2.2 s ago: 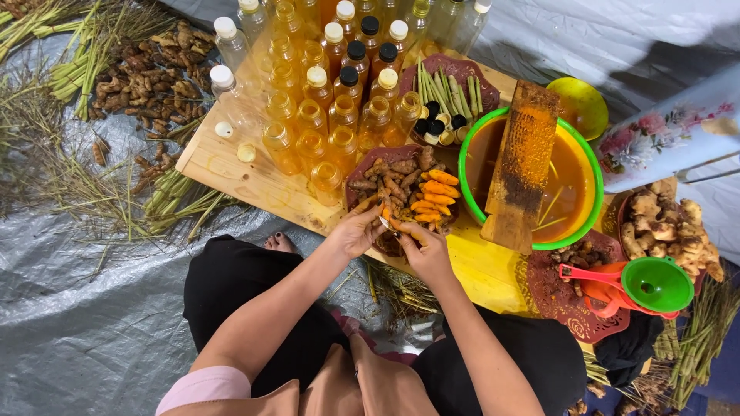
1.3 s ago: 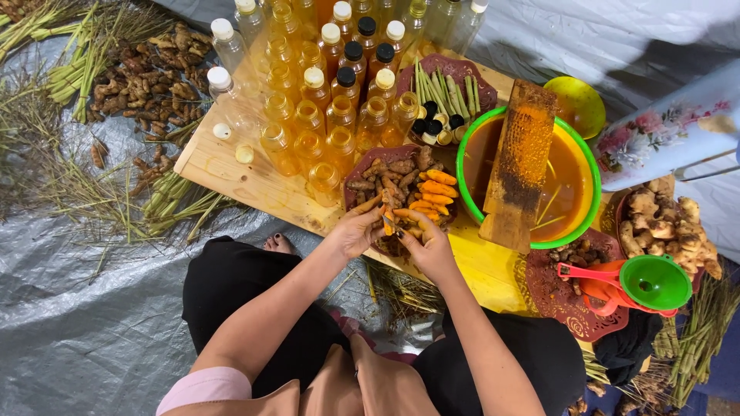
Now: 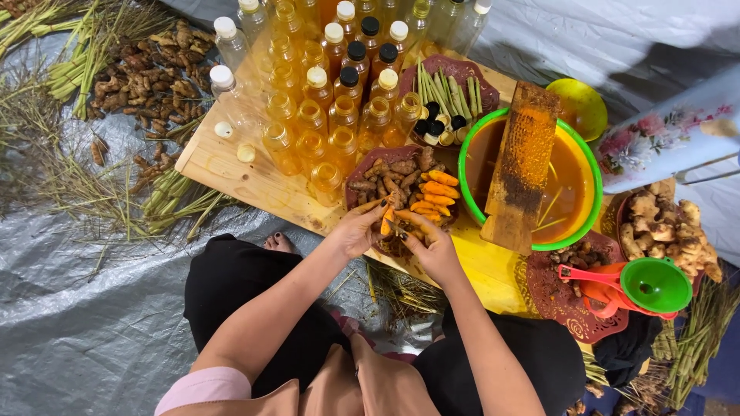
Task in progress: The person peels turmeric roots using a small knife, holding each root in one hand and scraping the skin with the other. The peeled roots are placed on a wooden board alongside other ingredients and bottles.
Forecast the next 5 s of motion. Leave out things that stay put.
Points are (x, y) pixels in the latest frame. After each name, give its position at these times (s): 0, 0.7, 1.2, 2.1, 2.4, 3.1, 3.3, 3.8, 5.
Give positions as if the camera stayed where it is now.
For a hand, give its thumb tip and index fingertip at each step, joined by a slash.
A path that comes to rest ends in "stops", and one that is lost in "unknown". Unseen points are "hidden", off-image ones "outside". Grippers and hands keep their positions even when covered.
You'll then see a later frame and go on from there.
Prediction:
turmeric root: (388, 217) (390, 220) (390, 220) (392, 216) (391, 202) (391, 210) (392, 210) (395, 214) (398, 221)
left hand: (385, 204)/(390, 201) (385, 208)/(389, 205) (386, 206)/(391, 203) (387, 205)/(393, 196) (381, 202)/(386, 187) (383, 205)/(386, 186) (385, 209)/(388, 190) (388, 210)/(393, 195) (389, 219)/(396, 210)

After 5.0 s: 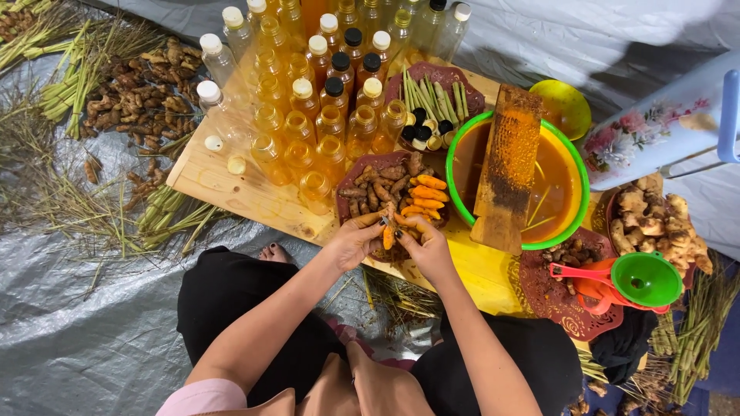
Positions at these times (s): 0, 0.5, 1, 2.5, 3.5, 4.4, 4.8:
turmeric root: (390, 228) (391, 227) (385, 227) (380, 207) (386, 218) stops
left hand: (381, 225)/(387, 216) (381, 223)/(388, 214) (379, 224)/(387, 215) (373, 213)/(376, 199) (379, 218)/(385, 209) stops
right hand: (402, 232)/(398, 226) (404, 226)/(402, 212) (402, 233)/(397, 223) (396, 235)/(393, 221) (400, 231)/(395, 220) (403, 233)/(399, 221) (402, 231)/(401, 210)

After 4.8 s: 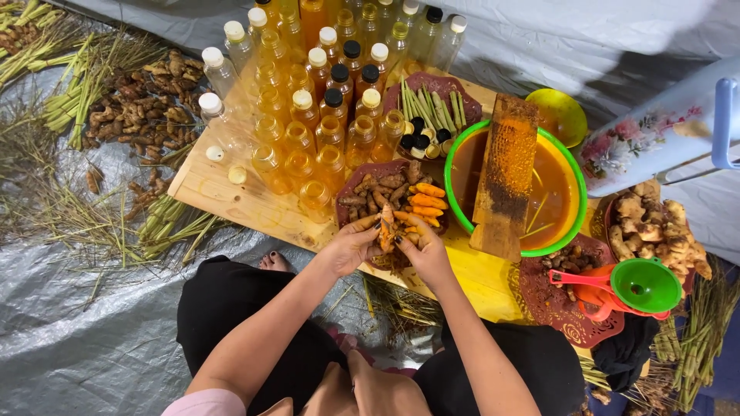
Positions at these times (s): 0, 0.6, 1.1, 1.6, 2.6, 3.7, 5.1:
turmeric root: (387, 228) (389, 229) (376, 208) (384, 208) (392, 211) (395, 217) (389, 224)
left hand: (378, 228)/(386, 218) (381, 228)/(386, 214) (371, 211)/(370, 193) (378, 208)/(380, 193) (387, 207)/(388, 200) (387, 213)/(392, 203) (382, 221)/(389, 212)
right hand: (401, 238)/(400, 217) (404, 232)/(401, 219) (401, 242)/(397, 221) (401, 240)/(396, 217) (409, 242)/(407, 232) (413, 243)/(410, 226) (404, 240)/(401, 230)

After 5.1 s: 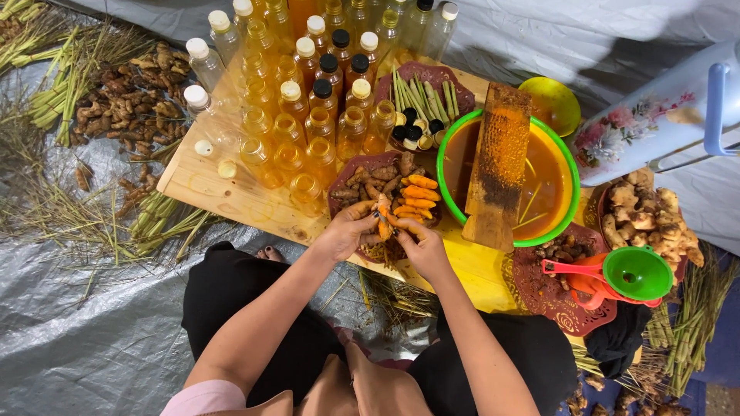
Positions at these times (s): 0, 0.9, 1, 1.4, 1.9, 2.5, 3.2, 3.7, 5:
turmeric root: (384, 217) (382, 207) (385, 213) (388, 222) (381, 206) (374, 203) (374, 205) (376, 207) (384, 216)
left hand: (377, 215)/(383, 205) (381, 204)/(382, 186) (384, 214)/(384, 195) (384, 224)/(382, 211) (383, 211)/(383, 195) (372, 198)/(377, 194) (368, 198)/(373, 191) (369, 201)/(374, 195) (376, 210)/(381, 202)
right hand: (398, 233)/(395, 223) (401, 231)/(404, 209) (399, 225)/(402, 204) (399, 221)/(402, 214) (397, 224)/(401, 222) (398, 232)/(400, 216) (385, 239)/(381, 216) (389, 241)/(386, 228) (393, 236)/(392, 227)

